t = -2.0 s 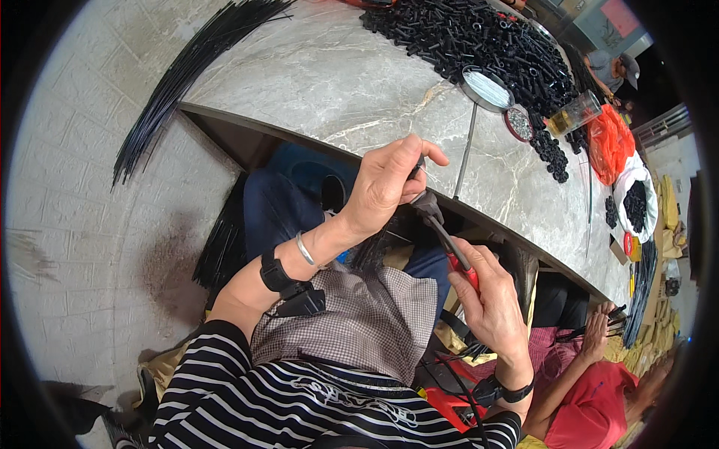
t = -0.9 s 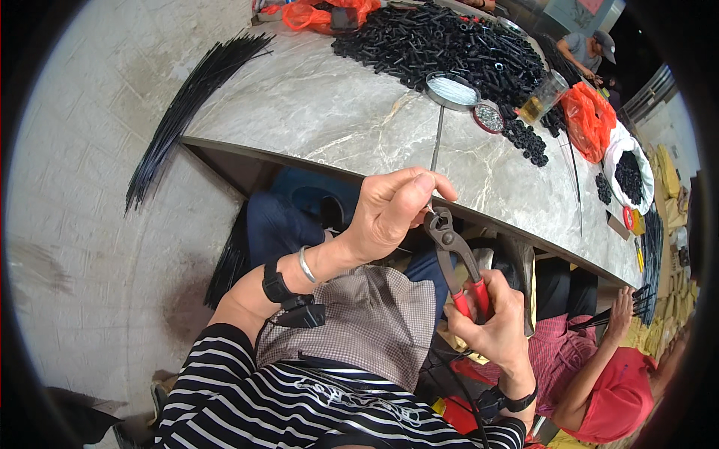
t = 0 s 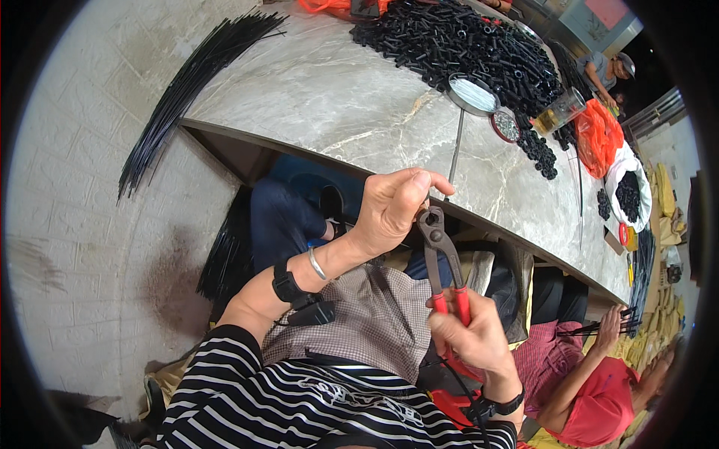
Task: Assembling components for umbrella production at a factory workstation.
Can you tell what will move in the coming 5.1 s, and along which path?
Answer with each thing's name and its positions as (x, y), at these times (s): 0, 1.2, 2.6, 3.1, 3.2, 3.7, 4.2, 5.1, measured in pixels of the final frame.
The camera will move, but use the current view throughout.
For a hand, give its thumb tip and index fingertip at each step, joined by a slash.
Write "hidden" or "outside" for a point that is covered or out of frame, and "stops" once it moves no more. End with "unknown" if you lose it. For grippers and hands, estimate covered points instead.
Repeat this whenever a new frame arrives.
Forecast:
red-handled pincers: (444, 275) (421, 251) (410, 255) (406, 252) (407, 253) (409, 259) (462, 214) (496, 190)
umbrella rib assembly with black hub: (418, 211) (382, 183) (369, 192) (365, 199) (366, 200) (369, 196) (367, 166) (390, 189)
left hand: (424, 174)/(446, 192) (379, 149)/(407, 180) (371, 147)/(401, 185) (364, 142)/(399, 182) (365, 142)/(398, 181) (368, 155)/(398, 192) (357, 136)/(394, 147) (378, 178)/(404, 193)
right hand: (430, 323)/(435, 310) (430, 307)/(409, 279) (441, 277)/(399, 275) (437, 274)/(395, 271) (435, 275)/(396, 272) (428, 284)/(403, 295) (468, 247)/(461, 241) (507, 139)/(508, 140)

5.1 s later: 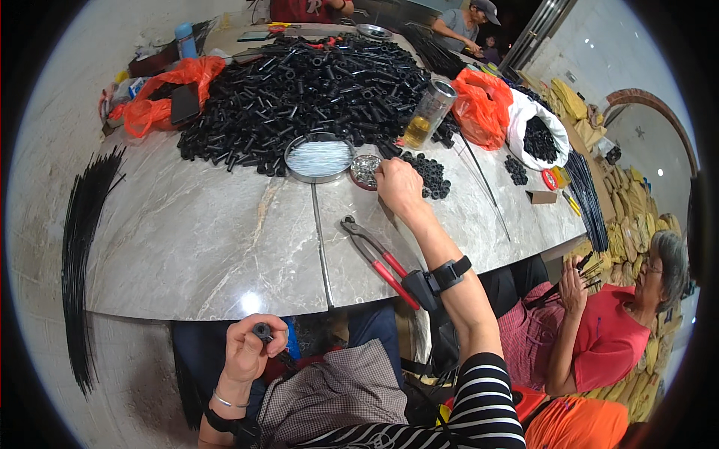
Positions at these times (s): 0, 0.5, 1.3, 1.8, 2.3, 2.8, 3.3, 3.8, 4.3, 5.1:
umbrella rib assembly with black hub: (267, 338) (276, 347) (284, 437) outside (277, 430) (277, 382) (270, 382) (278, 389) (296, 389) (289, 393)
small metal crimp sleeve: hidden (402, 145) hidden hidden hidden (350, 359) (346, 356) (338, 373) (310, 383) (302, 388)
left hand: (247, 342)/(284, 326) (257, 350)/(291, 332) (272, 446)/(299, 416) outside/(299, 444) (260, 440)/(287, 406) (264, 390)/(293, 357) (260, 385)/(283, 353) (273, 395)/(294, 364) (295, 405)/(305, 360) (288, 408)/(298, 365)
right hand: (381, 175)/(383, 173) (403, 151)/(397, 151) (419, 416)/(407, 416) outside (378, 408)/(367, 409) (356, 359)/(346, 356) (353, 356)/(342, 352) (339, 376)/(326, 372) (318, 384)/(306, 380) (308, 389)/(296, 384)

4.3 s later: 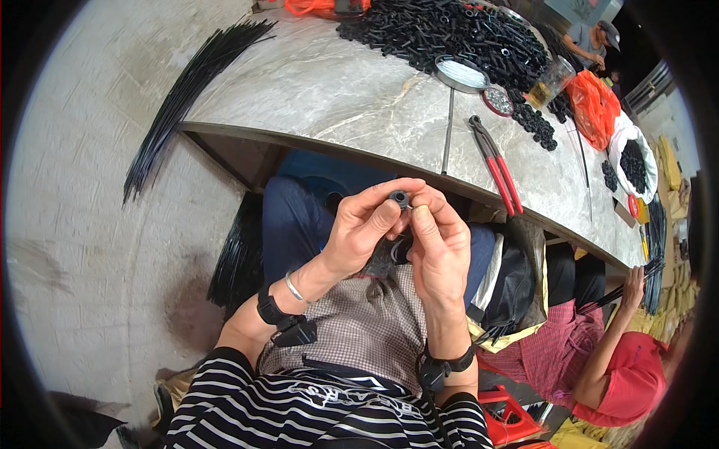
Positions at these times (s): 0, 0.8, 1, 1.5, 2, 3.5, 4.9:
red-handled pincers: (495, 162) (495, 162) (495, 162) (495, 162) (490, 158) (420, 255) (433, 266)
umbrella rib assembly with black hub: (398, 204) (389, 205) (391, 205) (388, 205) (379, 200) (376, 193) (383, 204)
left hand: (393, 212)/(416, 185) (385, 212)/(409, 185) (392, 213)/(408, 184) (380, 213)/(406, 185) (385, 175)/(412, 180) (370, 150)/(409, 186) (383, 170)/(410, 200)
right hand: (419, 210)/(410, 202) (408, 210)/(398, 202) (410, 212)/(405, 202) (405, 209)/(410, 201) (480, 173)/(501, 155) (438, 272)/(416, 263) (447, 286)/(427, 270)

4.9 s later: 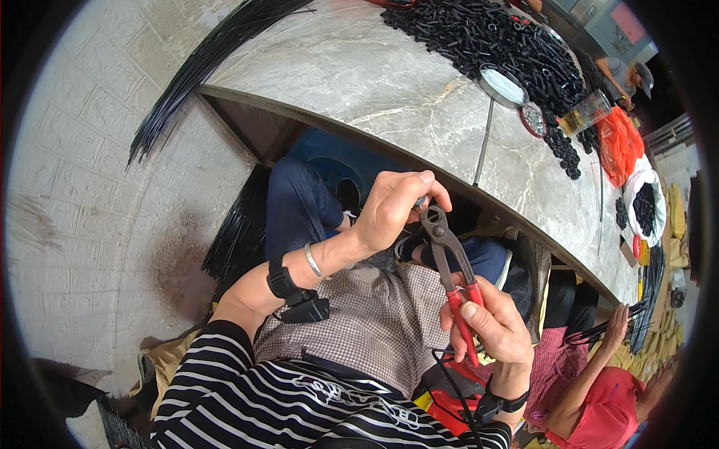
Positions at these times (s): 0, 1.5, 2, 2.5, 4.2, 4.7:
red-handled pincers: (456, 281) hidden (540, 222) stops
umbrella rib assembly with black hub: (417, 209) (558, 244) (434, 149) (558, 68) (224, 223) hidden
left hand: (425, 174)/(443, 209) (572, 274)/(554, 259) (402, 185)/(383, 164) (532, 117)/(521, 80) (227, 253)/(223, 246) (206, 100)/(199, 70)
right hand: (468, 303)/(448, 282) (481, 220)/(494, 187) (395, 227)/(387, 198) (255, 294)/(247, 282) (304, 324)/(300, 311) (328, 319)/(319, 306)

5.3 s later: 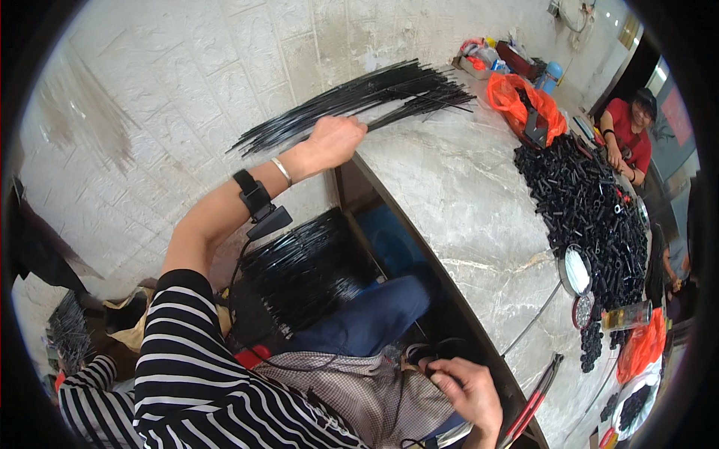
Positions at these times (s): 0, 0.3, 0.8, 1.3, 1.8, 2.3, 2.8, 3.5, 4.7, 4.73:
small bunch of black umbrella ribs: (388, 117) (399, 140) (394, 149) (399, 161) (403, 163) (401, 160) (401, 163) (399, 156) (503, 189) (508, 186)
left hand: (351, 144)/(355, 132) (376, 157)/(370, 139) (374, 162)/(374, 148) (363, 153)/(362, 137) (368, 165)/(369, 149) (364, 173)/(366, 160) (359, 178)/(362, 166) (360, 173)/(366, 163) (476, 159)/(462, 176) (487, 166)/(475, 184)
right hand: (434, 377)/(434, 366) (409, 259)/(402, 250) (363, 174)/(360, 184) (381, 190)/(377, 196) (389, 198)/(384, 207) (388, 197)/(385, 202) (378, 195)/(375, 201) (370, 180)/(366, 184) (482, 240)/(464, 245) (481, 240)/(463, 245)

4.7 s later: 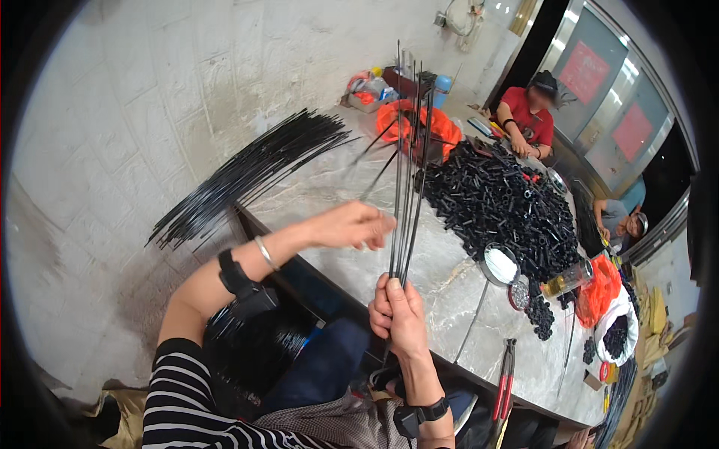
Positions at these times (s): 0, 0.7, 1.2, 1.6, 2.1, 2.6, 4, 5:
small bunch of black umbrella ribs: (404, 224) (470, 202) (474, 246) (479, 296) (473, 376) (441, 372) (418, 315) (416, 329)
left hand: (381, 210)/(374, 226) (489, 217)/(485, 232) (502, 225)/(488, 244) (503, 265)/(500, 278) (443, 351)/(445, 295) (450, 354)/(470, 343) (421, 363)/(431, 346) (412, 355)/(439, 361)
right hand: (392, 280)/(377, 289) (445, 262)/(434, 264) (447, 326)/(436, 318) (455, 362)/(443, 347) (455, 420)/(441, 412) (431, 422)/(410, 413) (388, 368)/(381, 365) (492, 317)/(501, 303)

